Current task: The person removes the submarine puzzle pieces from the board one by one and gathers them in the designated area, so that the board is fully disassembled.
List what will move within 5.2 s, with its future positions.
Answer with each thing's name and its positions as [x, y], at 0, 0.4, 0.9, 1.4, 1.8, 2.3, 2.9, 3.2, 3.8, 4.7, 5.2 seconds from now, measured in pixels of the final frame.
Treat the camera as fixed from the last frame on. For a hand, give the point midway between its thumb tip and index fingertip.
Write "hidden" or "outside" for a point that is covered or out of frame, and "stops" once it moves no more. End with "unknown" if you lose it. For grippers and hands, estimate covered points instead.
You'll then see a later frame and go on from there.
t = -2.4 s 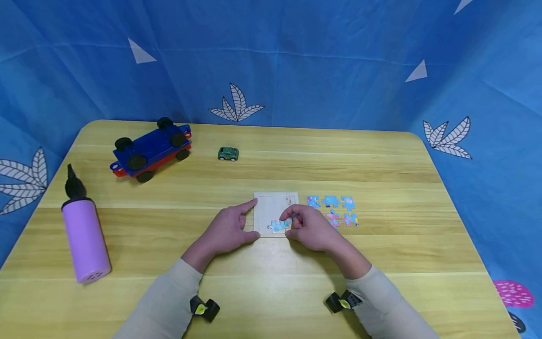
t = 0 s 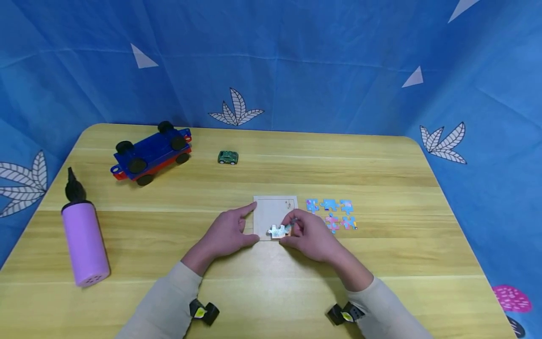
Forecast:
light blue puzzle piece: [279, 232] [291, 233] [312, 239] [328, 240] [335, 241] stops
right hand: [284, 232] [297, 236] [317, 240] [331, 242] [339, 242] [339, 243] [337, 241] [321, 232] [297, 227] stops

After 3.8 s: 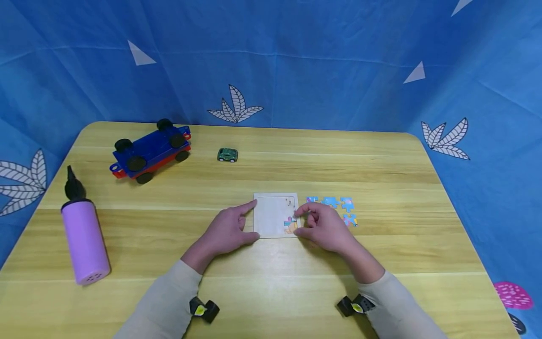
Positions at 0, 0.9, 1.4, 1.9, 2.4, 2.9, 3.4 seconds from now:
orange corner puzzle piece: [290, 226] [288, 221] [289, 222] [301, 226] [321, 232] [342, 237] [352, 240]
right hand: [297, 225] [292, 222] [294, 224] [305, 228] [326, 234] [346, 238] [355, 239]

